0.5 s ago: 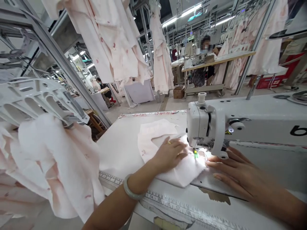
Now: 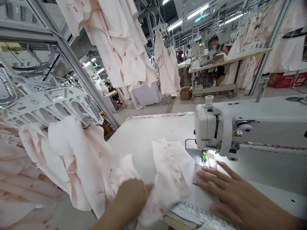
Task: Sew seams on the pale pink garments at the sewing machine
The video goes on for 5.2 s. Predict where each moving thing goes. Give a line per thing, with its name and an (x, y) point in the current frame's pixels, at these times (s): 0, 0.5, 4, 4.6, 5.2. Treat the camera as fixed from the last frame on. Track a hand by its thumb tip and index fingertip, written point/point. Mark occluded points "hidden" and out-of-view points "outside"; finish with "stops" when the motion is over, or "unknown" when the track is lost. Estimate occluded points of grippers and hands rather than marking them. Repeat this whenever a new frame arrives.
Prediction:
small pale pink fabric piece: (177, 167) (180, 183) hidden hidden hidden
large pale pink garment: (96, 160) (96, 160) (153, 178) (156, 174) (153, 166)
right hand: (207, 208)/(191, 183) (207, 189)/(199, 171) unknown

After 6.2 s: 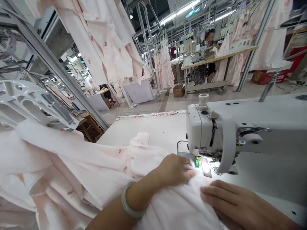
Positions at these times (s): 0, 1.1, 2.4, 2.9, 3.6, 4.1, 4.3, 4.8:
large pale pink garment: (137, 172) (139, 174) (137, 179) (137, 180) (136, 174) (138, 169) (139, 172) (138, 167)
left hand: (196, 174)/(190, 174) (192, 166)/(192, 167) (204, 215)/(204, 199) (208, 210)/(206, 209) (203, 210)/(203, 210) (201, 178)/(196, 177) (208, 213)/(202, 185) (181, 165)/(188, 164)
right hand: (220, 201)/(203, 201) (209, 193)/(193, 174) (221, 190)/(219, 202) (219, 194)/(223, 207) (215, 200)/(203, 194) (219, 195)/(209, 188) (219, 214)/(209, 206) (221, 225)/(208, 217)

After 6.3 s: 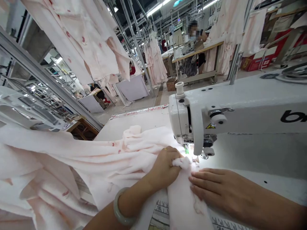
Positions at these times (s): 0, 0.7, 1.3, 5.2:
left hand: (178, 168)/(181, 169) (182, 183)/(190, 175) (178, 166)/(185, 162) (192, 180)/(191, 186)
right hand: (209, 190)/(189, 188) (208, 188)/(195, 192) (200, 171)/(185, 156) unknown

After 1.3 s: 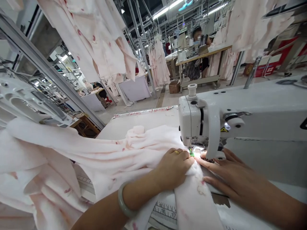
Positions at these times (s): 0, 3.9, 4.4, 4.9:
left hand: (183, 169)/(190, 165) (198, 184)/(197, 191) (198, 178)/(196, 163) (187, 173)/(195, 163)

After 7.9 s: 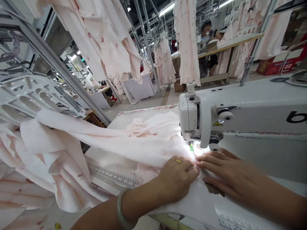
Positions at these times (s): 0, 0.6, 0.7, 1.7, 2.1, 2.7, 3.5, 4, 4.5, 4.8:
left hand: (192, 173)/(195, 172) (189, 154)/(183, 161) (189, 154)/(184, 161) (189, 158)/(189, 160) (176, 159)/(181, 158) (189, 174)/(190, 173) (187, 166)/(189, 165) (184, 164)/(188, 167) (189, 165)/(191, 169) (191, 169)/(190, 171)
right hand: (203, 176)/(195, 167) (205, 166)/(200, 166) (205, 166)/(200, 167) (205, 167)/(194, 155) (203, 189)/(187, 175) (205, 206)/(184, 185) (207, 196)/(191, 179) (205, 177)/(199, 179) (204, 182)/(199, 182) (203, 181)/(202, 185)

